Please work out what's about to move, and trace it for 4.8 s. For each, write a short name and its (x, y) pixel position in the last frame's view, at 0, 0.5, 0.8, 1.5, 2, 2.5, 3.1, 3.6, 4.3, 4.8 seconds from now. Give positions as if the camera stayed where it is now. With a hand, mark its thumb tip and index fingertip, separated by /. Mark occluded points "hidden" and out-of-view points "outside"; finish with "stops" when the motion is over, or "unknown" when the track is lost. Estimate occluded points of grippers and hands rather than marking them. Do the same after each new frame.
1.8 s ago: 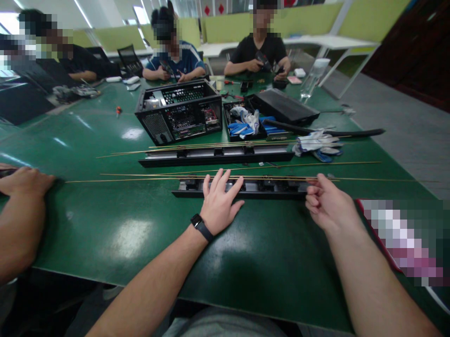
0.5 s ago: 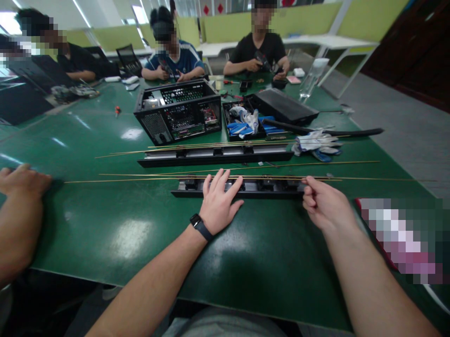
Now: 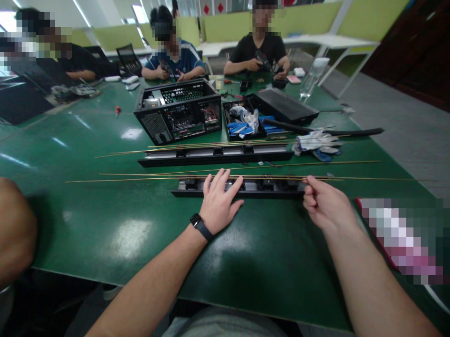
right hand: (299, 172)/(307, 179) (300, 172)/(307, 179) (300, 172)/(307, 179) (300, 168)/(306, 179) (297, 171)/(306, 180) (299, 175)/(306, 180) (299, 173)/(308, 180) (312, 174)/(316, 180) (292, 172)/(304, 180) (295, 173)/(306, 180)

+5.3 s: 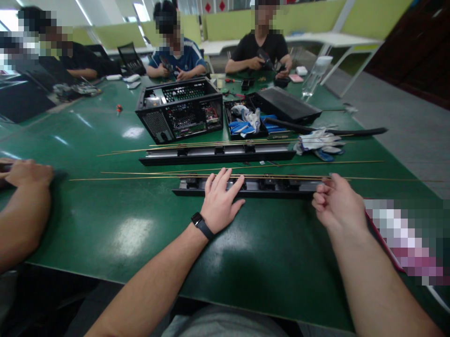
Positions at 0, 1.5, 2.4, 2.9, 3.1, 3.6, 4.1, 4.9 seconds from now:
right hand: (321, 166)/(323, 179) (298, 173)/(306, 179) (297, 170)/(308, 180) unknown

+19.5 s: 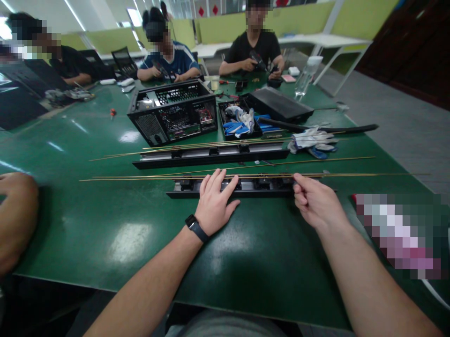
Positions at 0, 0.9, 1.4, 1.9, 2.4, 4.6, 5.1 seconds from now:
right hand: (286, 168)/(301, 180) (286, 170)/(300, 180) (288, 169)/(299, 179) (288, 171)/(298, 180) (288, 170)/(299, 178) (278, 179)/(293, 185) unknown

